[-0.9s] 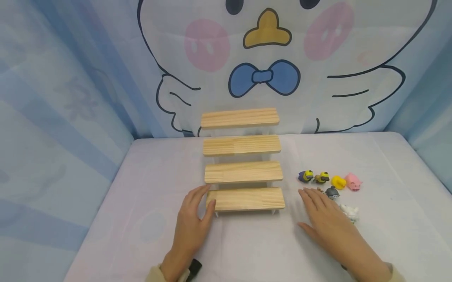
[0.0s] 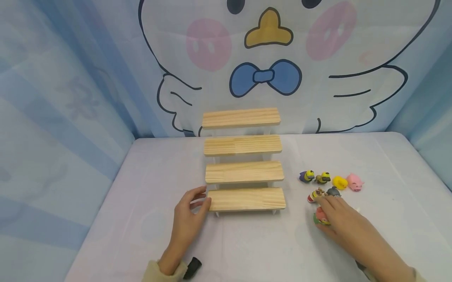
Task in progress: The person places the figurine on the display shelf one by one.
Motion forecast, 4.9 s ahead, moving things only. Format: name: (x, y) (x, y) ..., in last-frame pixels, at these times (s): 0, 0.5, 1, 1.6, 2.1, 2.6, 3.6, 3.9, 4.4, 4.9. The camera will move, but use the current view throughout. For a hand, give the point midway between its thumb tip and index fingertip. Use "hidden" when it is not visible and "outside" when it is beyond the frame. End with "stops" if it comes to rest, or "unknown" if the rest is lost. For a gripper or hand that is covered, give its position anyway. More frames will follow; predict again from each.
pink-hooded figurine with green body: (321, 217) (322, 217) (322, 217) (322, 216) (317, 211) (311, 205) (300, 194) (295, 188) (286, 178) (279, 170)
right hand: (314, 216) (318, 218) (318, 218) (317, 218) (313, 213) (309, 206) (298, 192) (295, 187) (285, 176) (277, 168)

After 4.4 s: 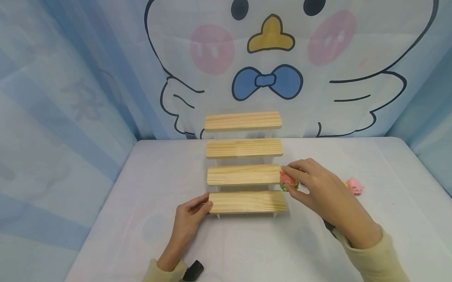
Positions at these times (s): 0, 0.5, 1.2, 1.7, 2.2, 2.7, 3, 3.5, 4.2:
pink-hooded figurine with green body: (288, 180) (281, 172) (272, 162) (264, 155) (257, 148) (251, 142) (248, 137) (242, 130) (236, 121)
right hand: (286, 178) (279, 170) (270, 161) (261, 154) (254, 148) (248, 141) (245, 136) (238, 128) (232, 120)

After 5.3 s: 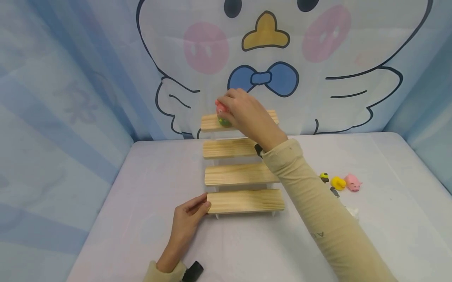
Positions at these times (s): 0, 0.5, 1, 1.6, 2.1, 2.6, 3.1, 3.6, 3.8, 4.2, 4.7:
right hand: (219, 111) (219, 108) (218, 106) (219, 106) (220, 104) (226, 107) (234, 110) (239, 117) (242, 120) (251, 128) (259, 140)

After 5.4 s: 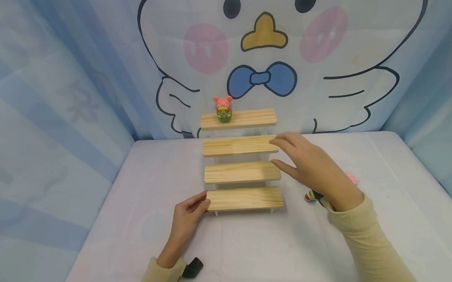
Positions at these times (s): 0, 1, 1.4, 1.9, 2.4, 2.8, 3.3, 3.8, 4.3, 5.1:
white-hooded figurine with yellow body: (341, 215) (341, 215) (341, 215) (341, 215) (341, 215) (341, 215) (341, 215) (341, 215) (341, 213) (336, 207)
right hand: (273, 154) (292, 171) (299, 178) (311, 185) (318, 191) (326, 196) (331, 205) (335, 208) (335, 214) (330, 207)

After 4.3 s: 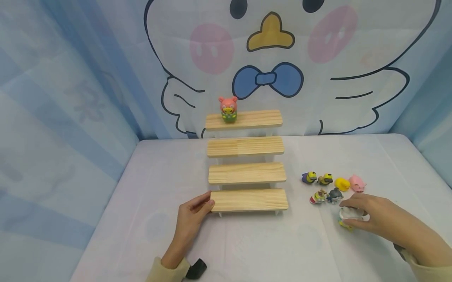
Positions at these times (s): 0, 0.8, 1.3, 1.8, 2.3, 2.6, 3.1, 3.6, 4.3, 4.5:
white-hooded figurine with yellow body: (350, 218) (345, 212) (340, 205) (332, 197) (322, 189) (316, 181) (306, 173) (297, 164) (287, 149) (286, 144)
right hand: (341, 217) (336, 210) (332, 204) (324, 197) (317, 186) (311, 180) (300, 171) (291, 161) (282, 146) (281, 143)

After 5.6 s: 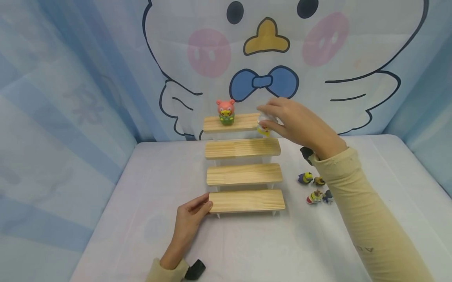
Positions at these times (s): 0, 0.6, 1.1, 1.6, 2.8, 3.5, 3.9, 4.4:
white-hooded figurine with yellow body: (266, 125) (259, 117) (257, 113) stops
right hand: (260, 119) (254, 112) (251, 107) (249, 105) (256, 104) (269, 113) (278, 122) (285, 133)

